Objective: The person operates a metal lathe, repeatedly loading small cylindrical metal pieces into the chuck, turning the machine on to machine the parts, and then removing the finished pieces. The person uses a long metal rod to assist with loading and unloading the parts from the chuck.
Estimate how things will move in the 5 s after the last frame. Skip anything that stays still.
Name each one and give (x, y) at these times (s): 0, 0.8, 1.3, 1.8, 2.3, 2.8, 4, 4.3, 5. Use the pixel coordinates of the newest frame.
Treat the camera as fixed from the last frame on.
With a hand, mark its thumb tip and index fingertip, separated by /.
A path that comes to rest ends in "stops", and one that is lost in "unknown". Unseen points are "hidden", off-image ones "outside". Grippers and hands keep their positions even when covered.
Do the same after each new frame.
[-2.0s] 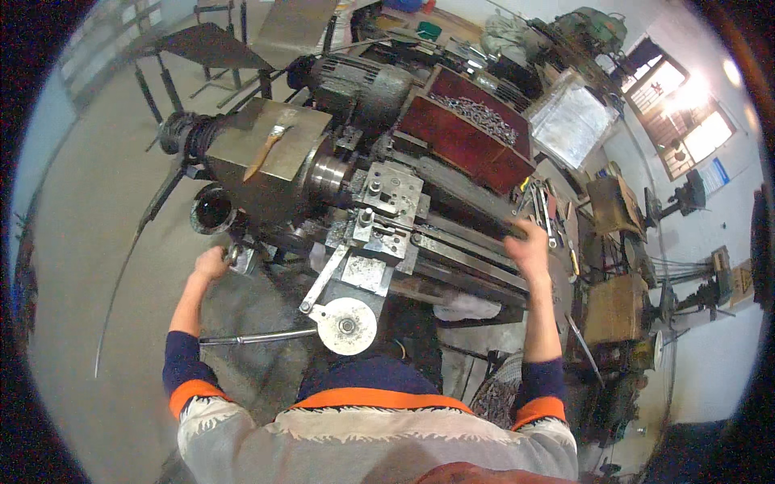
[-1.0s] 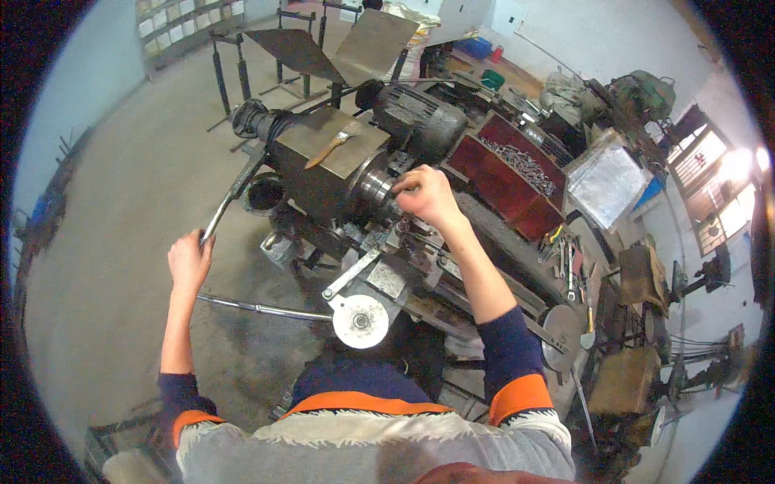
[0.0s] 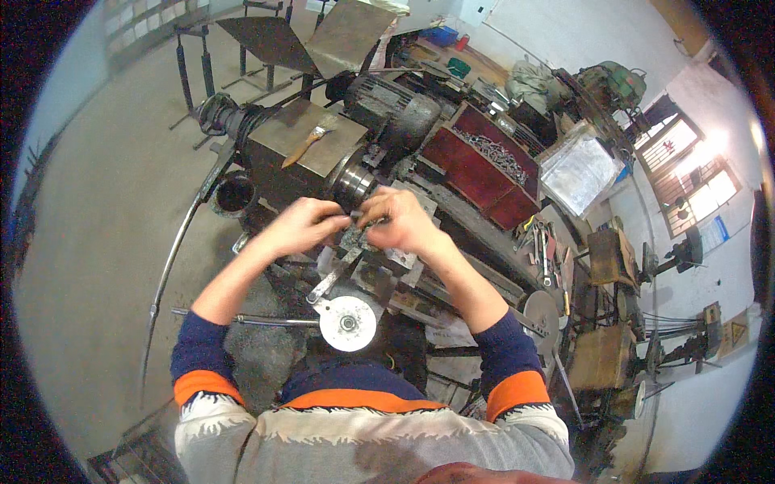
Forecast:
long curved metal clamp lever: (179, 236) (170, 238) (151, 194) (161, 198) stops
chrome feed lever with white disc: (252, 321) (252, 321) (252, 321) (252, 321) (250, 318) (253, 306) (286, 262) (282, 263) (289, 261)
metal feed lever with gray disc: (567, 387) (567, 387) (567, 387) (567, 387) (566, 386) (541, 393) (546, 394) (539, 390) (565, 384)
steel tool slide block: (385, 248) (385, 248) (385, 248) (385, 248) (401, 226) (403, 221) (412, 207) stops
small cylindrical metal piece: (356, 217) (375, 194) (376, 193) hidden hidden hidden hidden hidden hidden
left hand: (348, 221)/(339, 227) (153, 262)/(150, 256) (155, 205)/(152, 194) (228, 242)/(231, 236) (188, 281)/(185, 277) (181, 259)/(177, 256) (240, 197)/(232, 190) stops
right hand: (377, 231)/(364, 219) (379, 202)/(378, 196) (392, 204)/(388, 194) (529, 315)/(528, 303) (554, 380)/(562, 379) (534, 398)/(538, 398) (543, 395)/(546, 399) (534, 398)/(537, 403) (553, 378)/(566, 375)

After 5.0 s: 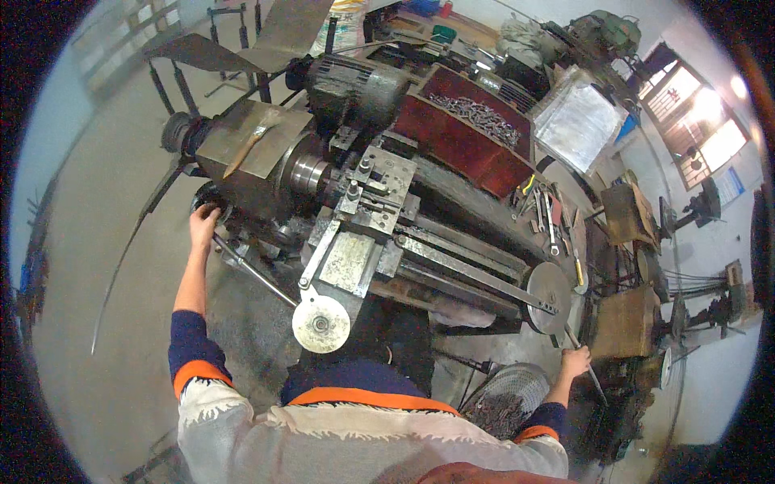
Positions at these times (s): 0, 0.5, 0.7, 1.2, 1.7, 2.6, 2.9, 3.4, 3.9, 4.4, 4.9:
long curved metal clamp lever: (138, 226) (138, 226) (138, 226) (138, 226) (143, 262) (161, 246) stops
small cylindrical metal piece: hidden hidden hidden hidden hidden (387, 251) (401, 243) hidden hidden hidden hidden
left hand: (210, 209)/(211, 207) (235, 251)/(232, 250) (247, 249)/(242, 249) (208, 254)/(203, 246) (154, 272)/(141, 278) (378, 261)/(391, 245) (339, 253)/(347, 241) (271, 248)/(269, 236) (266, 244)/(263, 237) (262, 240)/(257, 232) (305, 239)/(304, 229)
right hand: (571, 352)/(585, 348) (535, 364)/(542, 358) (537, 352)/(543, 345) (443, 216)/(440, 193) (330, 193)/(336, 183) (403, 290)/(385, 264) (421, 275)/(408, 252) (449, 248)/(446, 222) (514, 407)/(516, 409) (509, 400)/(514, 401) (456, 338)/(469, 312)

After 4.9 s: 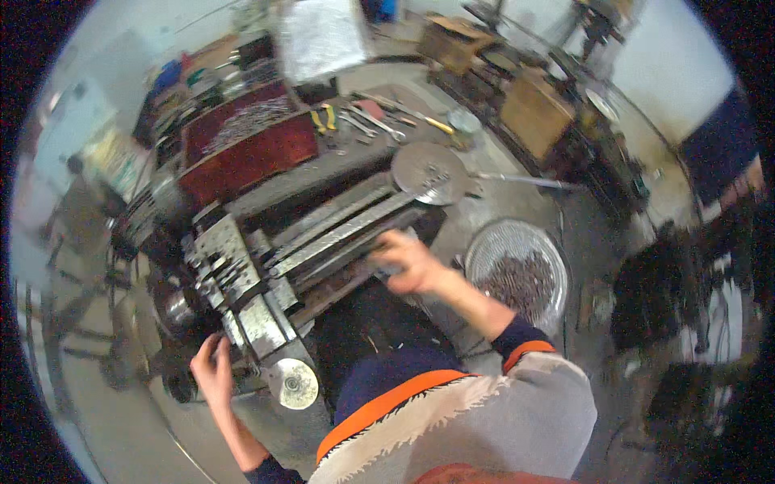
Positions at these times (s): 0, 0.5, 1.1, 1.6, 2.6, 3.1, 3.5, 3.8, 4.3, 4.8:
long curved metal clamp lever: (178, 442) (178, 442) (178, 442) (212, 465) (181, 471) (165, 452) stops
metal feed lever with gray disc: (527, 180) (527, 180) (527, 180) (527, 180) (527, 180) (527, 180) (527, 180) (532, 185) (528, 197) (522, 222)
small cylindrical metal piece: hidden (269, 329) (204, 289) (207, 287) (208, 284) hidden hidden hidden hidden hidden
left hand: (224, 343)/(219, 336) (265, 329)/(268, 331) (173, 403)/(183, 404) (229, 476)/(217, 476) (187, 483)/(184, 481) (185, 438)/(179, 435) (219, 402)/(214, 401) (216, 410)/(211, 411) (180, 387)/(183, 389) (183, 387)/(181, 387)
right hand: (393, 283)/(378, 257) (305, 341)/(274, 338) (224, 297)/(215, 289) (220, 286)/(214, 282) (223, 286)/(215, 281) (237, 272)/(215, 267) (416, 206)/(405, 196) (488, 178)/(485, 165) (520, 201)/(525, 194) (516, 223)/(525, 218)

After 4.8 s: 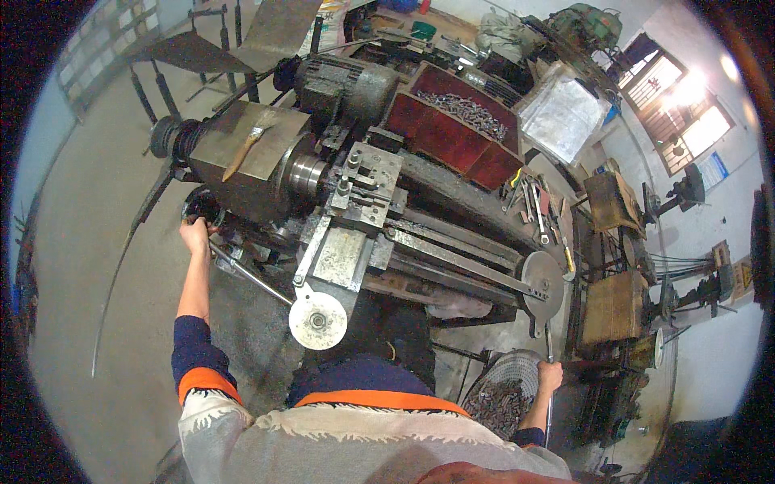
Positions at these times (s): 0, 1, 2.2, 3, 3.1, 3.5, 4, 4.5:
long curved metal clamp lever: (126, 240) (126, 240) (126, 240) (126, 240) (126, 240) (126, 240) (139, 278) (152, 263)
chrome feed lever with white disc: (248, 273) (234, 324) (226, 334) stops
metal feed lever with gray disc: (550, 369) (559, 365) (576, 344) stops
steel tool slide block: (366, 189) (363, 203) (364, 206) (359, 215) stops
left hand: (201, 217)/(198, 214) (169, 310)/(162, 305) (159, 309)/(159, 310) (224, 260)/(219, 257) (224, 260)/(218, 257) (153, 235)/(147, 231) (145, 286)/(136, 300) (159, 267)/(154, 268)
right hand: (544, 365)/(551, 368) (554, 359)/(559, 362) (568, 338)/(578, 337) (533, 337)/(537, 329) (538, 325)/(542, 316) (398, 188)/(394, 166) (323, 182)/(328, 176) (347, 187)/(335, 177)

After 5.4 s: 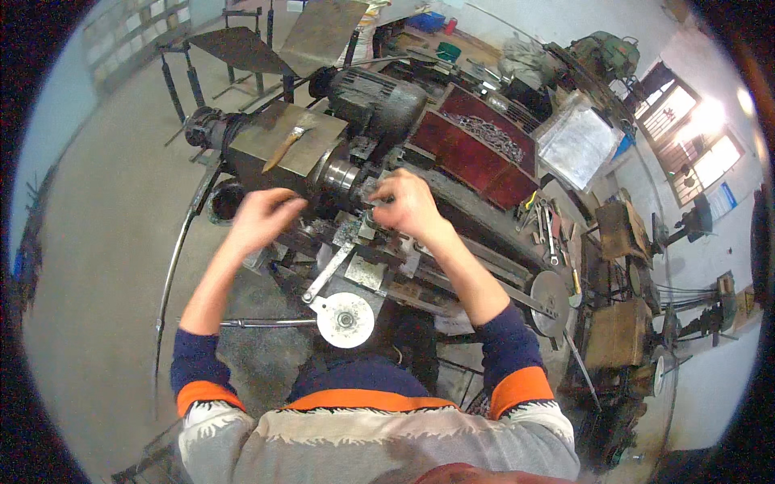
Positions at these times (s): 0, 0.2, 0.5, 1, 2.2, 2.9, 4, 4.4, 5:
long curved metal clamp lever: (180, 242) (184, 225) (172, 259) (133, 228) (166, 210) stops
chrome feed lever with white disc: (260, 323) (260, 323) (260, 323) (260, 323) (260, 323) (250, 315) (257, 291) (274, 269) (268, 269)
metal feed lever with gray disc: (581, 369) (581, 369) (581, 369) (581, 369) (584, 370) (556, 374) (575, 373) (558, 380) (577, 372)
steel tool slide block: (385, 236) (385, 236) (385, 236) (385, 236) (385, 236) (392, 214) (398, 205) stops
small cylindrical metal piece: (367, 200) (362, 186) (357, 188) hidden hidden hidden hidden hidden hidden
left hand: (298, 205)/(294, 204) (203, 218)/(195, 216) (174, 288)/(166, 290) (123, 249)/(122, 248) (193, 291)/(192, 283) (180, 281)/(181, 279) (200, 239)/(194, 235) (230, 205)/(224, 200) (227, 208)/(220, 203)
right hand: (382, 211)/(375, 200) (369, 194)/(372, 187) (364, 196)/(360, 189) (366, 191)/(372, 188) (565, 344)/(573, 333) (551, 377)/(557, 375) (563, 363)/(571, 366) (552, 377)/(556, 381) (564, 362)/(571, 366)

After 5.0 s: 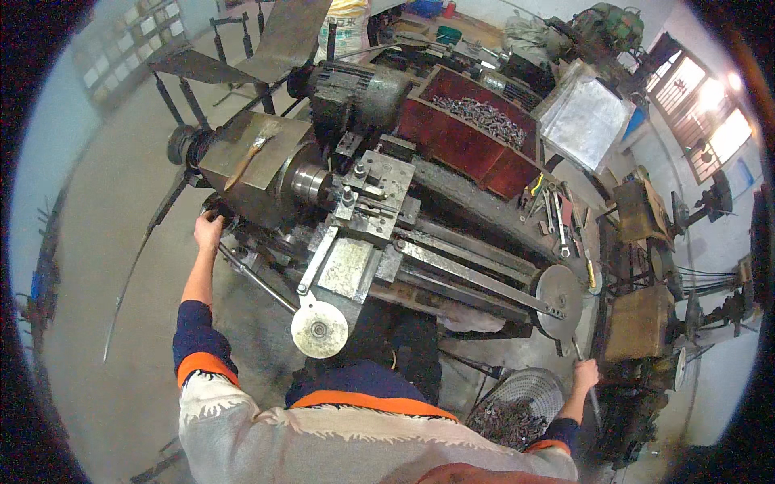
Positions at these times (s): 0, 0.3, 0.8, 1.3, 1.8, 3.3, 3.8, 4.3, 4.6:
long curved metal clamp lever: (145, 240) (145, 240) (145, 240) (145, 240) (145, 240) (158, 271) (169, 250) stops
small cylindrical metal piece: hidden hidden hidden hidden hidden hidden (399, 227) (437, 201) hidden
left hand: (220, 218)/(214, 213) (226, 216)/(219, 211) (232, 257)/(225, 252) (249, 262)/(242, 259) (178, 235)/(176, 226) (175, 281)/(164, 289) (210, 252)/(202, 245) (283, 256)/(278, 252) (284, 251)/(277, 247)
right hand: (578, 361)/(586, 365) (587, 353)/(595, 351) (540, 381)/(554, 375) (543, 355)/(551, 345) (376, 211)/(374, 191) (344, 200)/(349, 192) (397, 270)/(393, 236) (437, 239)/(436, 207) (456, 166)/(466, 126)

